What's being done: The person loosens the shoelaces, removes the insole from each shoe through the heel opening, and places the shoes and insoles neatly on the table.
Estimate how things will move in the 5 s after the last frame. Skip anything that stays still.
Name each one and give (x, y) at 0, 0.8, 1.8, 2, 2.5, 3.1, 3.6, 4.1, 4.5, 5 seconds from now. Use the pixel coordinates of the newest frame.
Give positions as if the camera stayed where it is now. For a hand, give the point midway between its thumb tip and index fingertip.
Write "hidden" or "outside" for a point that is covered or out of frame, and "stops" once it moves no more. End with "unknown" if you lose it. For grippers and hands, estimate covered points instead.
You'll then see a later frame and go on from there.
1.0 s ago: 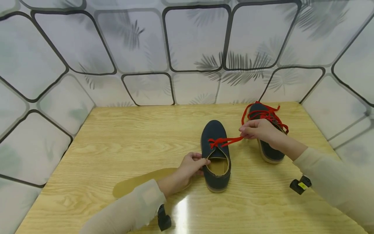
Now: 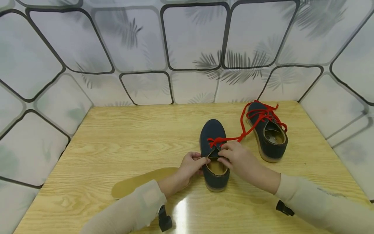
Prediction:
left hand: (205, 157) (206, 157) (207, 157) (208, 157) (209, 156) (210, 152) (221, 159) (225, 169) stops
right hand: (219, 158) (218, 150) (224, 142) (222, 143) (224, 140) (222, 144) stops

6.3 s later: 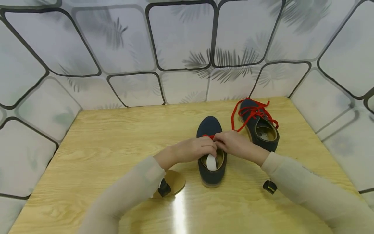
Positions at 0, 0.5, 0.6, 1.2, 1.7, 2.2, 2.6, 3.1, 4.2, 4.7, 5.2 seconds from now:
tan insole with white underside: (212, 161) (211, 174) (212, 183) (209, 172) (185, 141) (167, 138) (158, 135) (151, 144) (147, 157) stops
left hand: (213, 154) (217, 168) (222, 178) (217, 166) (162, 122) (136, 128) (131, 140) (127, 148) (121, 157) (127, 154) (146, 152)

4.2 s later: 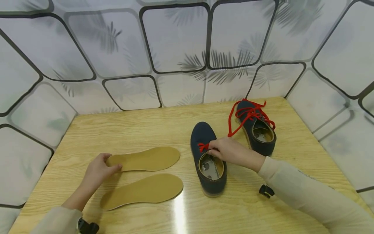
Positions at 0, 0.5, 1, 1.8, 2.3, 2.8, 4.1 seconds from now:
navy shoe with red laces: (209, 158) (208, 159) (209, 158) (209, 159) (208, 159) (209, 159) (218, 146)
left hand: (117, 161) (124, 158) (142, 155) (179, 157) (205, 156) (203, 153) (214, 139)
right hand: (209, 154) (209, 154) (210, 154) (210, 154) (210, 152) (210, 151) (221, 136)

